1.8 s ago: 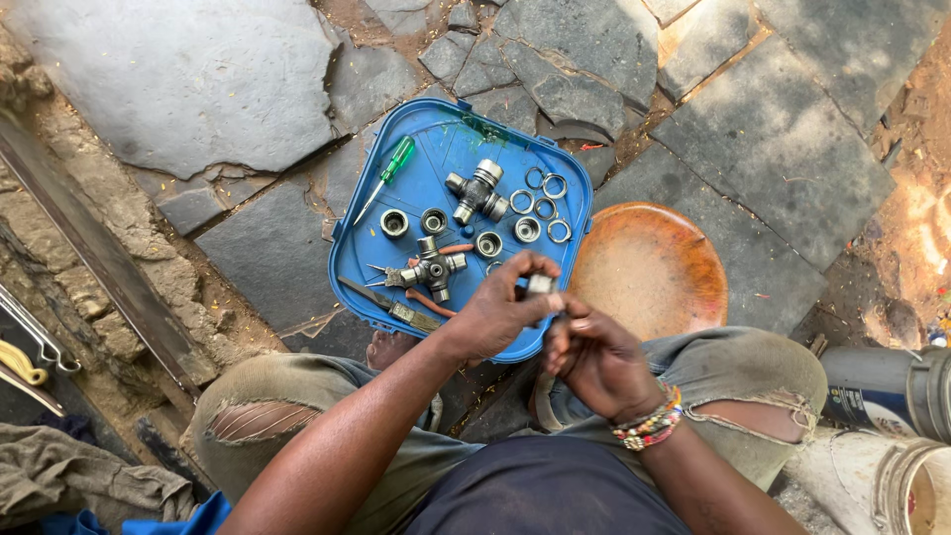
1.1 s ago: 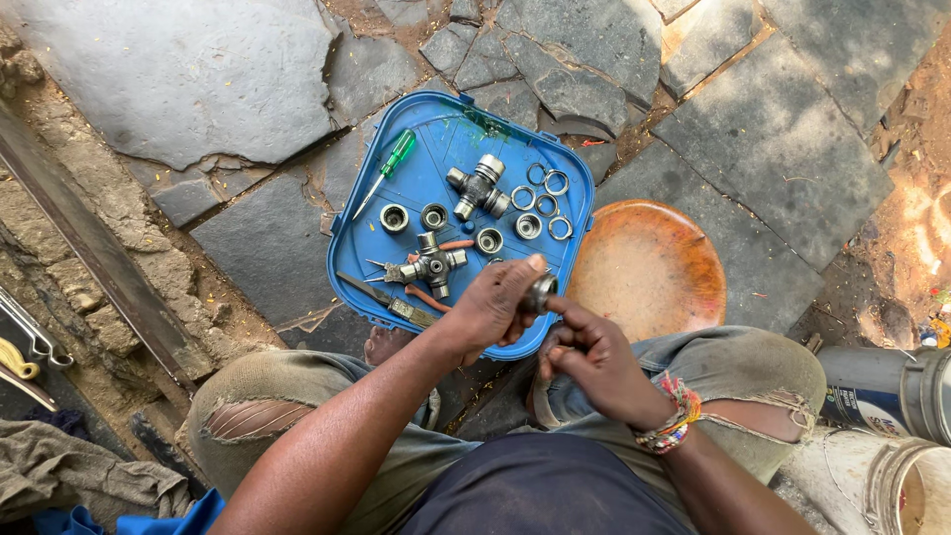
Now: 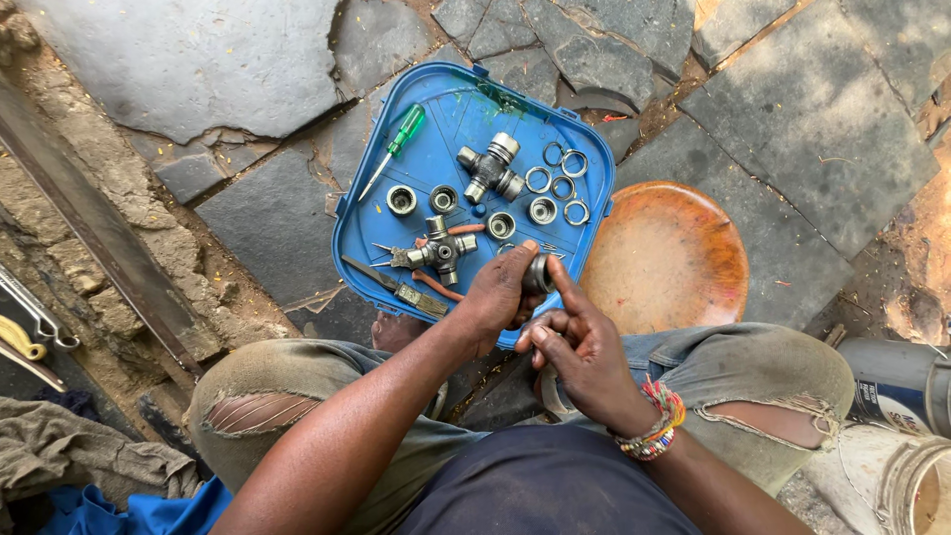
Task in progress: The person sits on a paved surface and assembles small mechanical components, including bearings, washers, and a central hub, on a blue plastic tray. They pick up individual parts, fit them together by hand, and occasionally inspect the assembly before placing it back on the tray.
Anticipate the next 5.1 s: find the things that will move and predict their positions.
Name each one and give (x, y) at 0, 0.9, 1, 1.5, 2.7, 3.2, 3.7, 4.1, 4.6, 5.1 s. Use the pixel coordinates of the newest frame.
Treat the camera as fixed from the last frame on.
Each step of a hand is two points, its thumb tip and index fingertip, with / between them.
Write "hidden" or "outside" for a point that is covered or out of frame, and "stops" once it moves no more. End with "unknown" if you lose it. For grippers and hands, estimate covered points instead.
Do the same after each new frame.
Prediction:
steel needle bearing cup: (541, 273) (517, 240) (515, 239) (503, 230) (442, 175) (428, 169) (461, 208) (471, 217) (475, 225) (476, 226)
universal joint cross: (489, 169) (489, 169) (489, 169) (489, 169) (484, 176) (494, 169) (510, 241) stops
steel bearing cap: (510, 186) (510, 186) (510, 186) (510, 186) hidden hidden (539, 288) stops
left hand: (530, 242)/(545, 273) (500, 203)/(523, 239) (497, 200)/(527, 229) (484, 187)/(512, 232) (411, 149)/(453, 172) (402, 142)/(436, 166) (447, 173)/(473, 196) (467, 185)/(487, 210) (474, 193)/(482, 220) (474, 196)/(482, 222)
right hand: (536, 332)/(555, 260) (534, 303)/(523, 246) (519, 297)/(516, 243) (542, 269)/(515, 225) (492, 207)/(478, 159) (498, 203)/(491, 159) (514, 278)/(487, 251) (512, 273)/(496, 258) (504, 283)/(490, 268) (504, 276)/(495, 269)

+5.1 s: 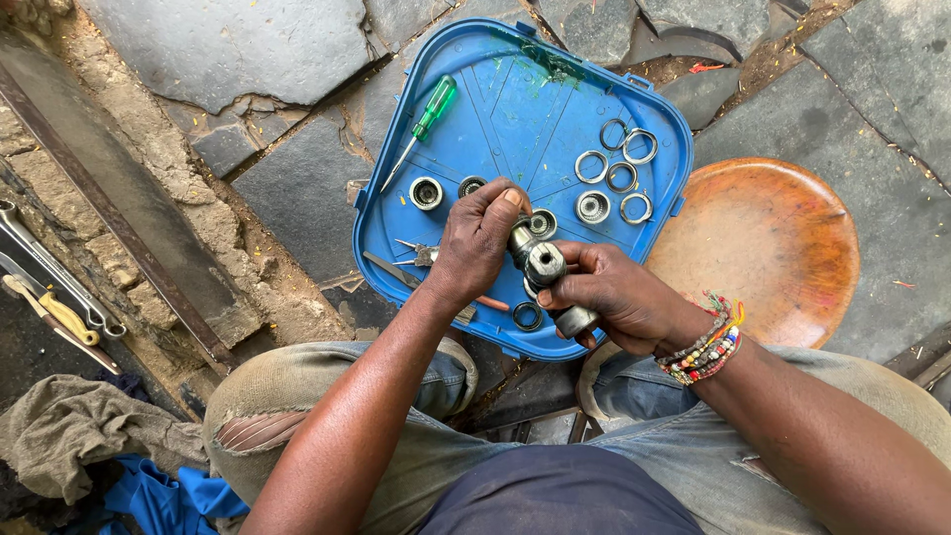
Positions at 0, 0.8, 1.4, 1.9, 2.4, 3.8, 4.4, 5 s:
universal joint cross: (545, 269) (540, 274) (538, 273) (533, 280) (529, 276) (590, 205) (565, 206) (564, 220)
steel bearing cap: (576, 320) (573, 315) (573, 310) (565, 322) (566, 316) (587, 262) (569, 254) (580, 263)
left hand: (514, 195)/(523, 221) (513, 200)/(535, 227) (514, 202)/(532, 231) (516, 206)/(532, 236) (510, 203)/(529, 230) (474, 171)/(518, 187) (484, 177)/(523, 193) (489, 187)/(521, 206)
right hand: (541, 296)/(532, 281) (552, 273)/(517, 280) (555, 263)/(511, 281) (544, 281)/(513, 287) (547, 273)/(510, 290) (585, 251)/(565, 171) (584, 236)/(558, 175) (576, 216)/(565, 194)

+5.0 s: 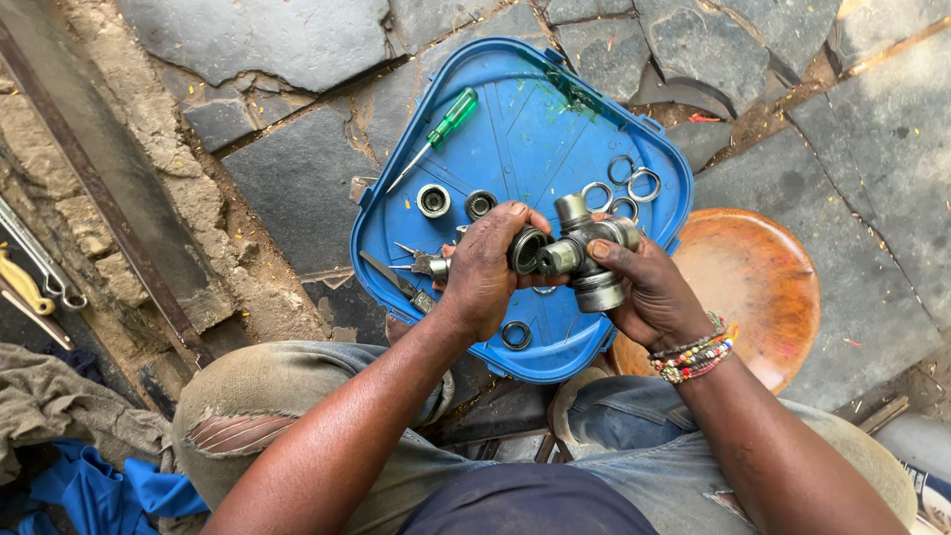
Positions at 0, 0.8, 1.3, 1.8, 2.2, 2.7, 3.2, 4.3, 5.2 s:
steel needle bearing cup: (528, 250) (522, 249) (520, 250) (518, 254) (519, 260) (514, 253) (515, 250) (523, 246) (485, 227)
universal joint cross: (587, 248) (592, 236) (590, 244) (583, 257) (583, 263) (576, 254) (581, 246) (603, 247) (566, 176)
steel bearing cap: (597, 293) (590, 284) (582, 293) (562, 311) hidden hidden hidden (610, 307) (610, 307)
left hand: (515, 206)/(543, 228) (510, 213)/(533, 227) (512, 218)/(528, 231) (510, 218)/(526, 234) (513, 217)/(527, 235) (506, 217)/(521, 237) (508, 213)/(517, 232) (517, 209)/(534, 228) (463, 184)/(492, 200)
right hand: (597, 245)/(584, 221) (595, 245)/(621, 206) (573, 259)/(614, 214) (556, 283)/(594, 245) (555, 301)/(585, 255) (554, 280)/(584, 239) (559, 261)/(589, 224) (582, 257)/(610, 225) (560, 181)/(592, 151)

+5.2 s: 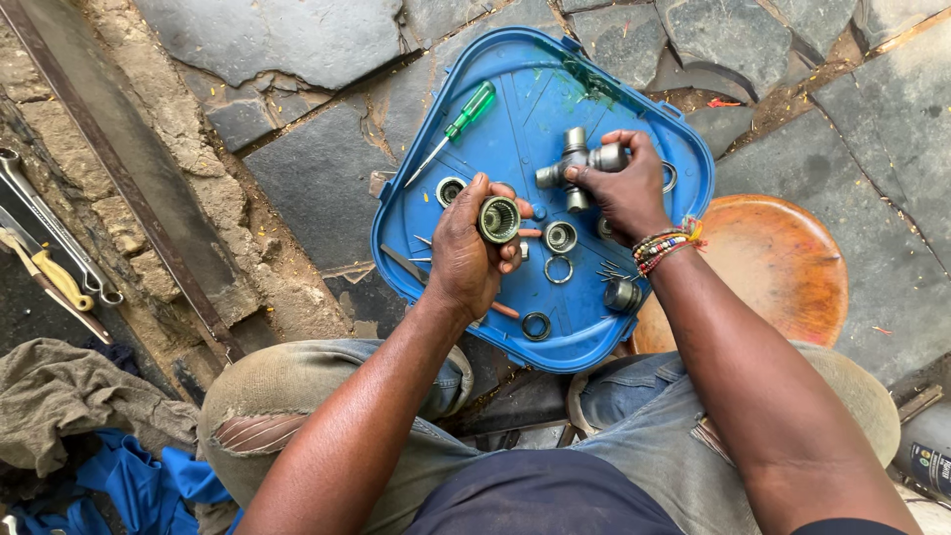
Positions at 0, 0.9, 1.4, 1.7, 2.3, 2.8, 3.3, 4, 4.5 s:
steel needle bearing cup: (498, 220) (503, 217) (510, 222) (508, 228) (512, 247) (508, 241) (514, 243) hidden hidden
universal joint cross: (578, 168) (554, 180) (554, 180) (554, 180) (554, 180) (563, 179) (566, 182) (594, 198) (580, 219)
steel bearing cap: (623, 296) (599, 299) (600, 274) (590, 242) (538, 226) (539, 214) (552, 213) (535, 220) (539, 236)
left hand: (475, 177)/(504, 194) (480, 174)/(507, 194) (495, 179)/(514, 199) (497, 186)/(513, 204) (554, 258)/(554, 188) (557, 256)/(554, 193) (560, 263)/(560, 200) (543, 251)/(536, 205) (552, 262)/(540, 215)
right hand: (571, 173)/(604, 143) (604, 315)/(607, 269) (606, 259)/(605, 257) (618, 214)/(597, 238) (581, 187)/(552, 234) (569, 207)/(590, 149) (546, 204)/(578, 164) (582, 226)/(605, 185) (576, 246)/(595, 197)

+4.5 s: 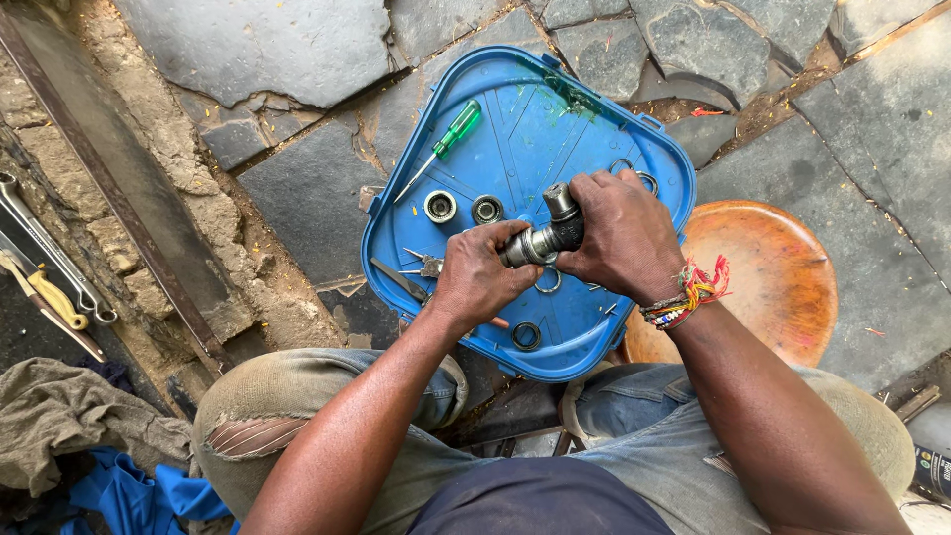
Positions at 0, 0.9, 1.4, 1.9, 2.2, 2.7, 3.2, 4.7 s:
steel needle bearing cup: hidden hidden hidden (475, 224) (477, 210) (524, 212) (532, 250) (511, 250)
universal joint cross: (563, 230) (552, 248) (562, 226) (546, 159) (550, 164) (558, 153) stops
steel bearing cap: (519, 248) (523, 262) (527, 229) (518, 152) (523, 156) (529, 142) stops
left hand: (538, 272)/(526, 226) (534, 280)/(533, 238) (531, 260)/(521, 179) (473, 182)/(481, 184) (462, 171)/(482, 172) (492, 170)/(529, 177) (510, 174)/(561, 233) (489, 189)/(529, 221)
right hand: (561, 256)/(579, 208) (546, 272)/(568, 232) (550, 257)/(567, 223) (524, 180)/(565, 153) (530, 185)/(576, 144) (649, 187)/(653, 177) (668, 267)/(673, 248) (641, 205)/(650, 210)

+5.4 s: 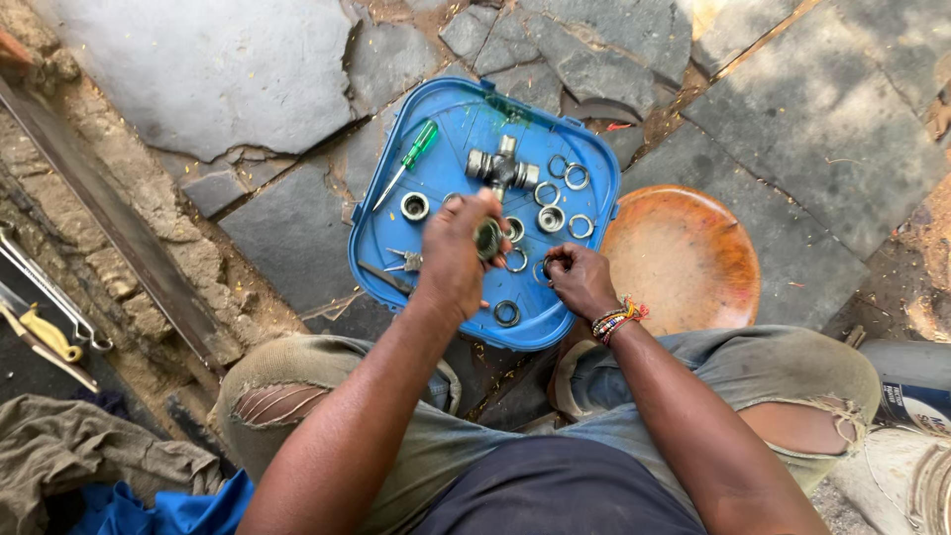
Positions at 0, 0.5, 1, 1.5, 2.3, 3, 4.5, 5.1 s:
steel needle bearing cup: (486, 238) (489, 234) (461, 210) (464, 197) (490, 204) (532, 253) (520, 247) (524, 252)
small steel needle roller: hidden (559, 210) (489, 183) hidden hidden (579, 241) stops
left hand: (489, 198)/(490, 213) (532, 217)/(526, 223) (489, 187)/(489, 196) (498, 187)/(488, 182) (520, 203)/(509, 188) (573, 260)/(555, 247) (565, 252)/(542, 242) (564, 258)/(543, 252)
right hand: (549, 262)/(547, 259) (556, 204)/(567, 193) (501, 199)/(496, 181) (541, 153)/(513, 124) (599, 200)/(588, 175) (607, 270)/(600, 224) (612, 278)/(590, 237) (595, 267)/(587, 230)

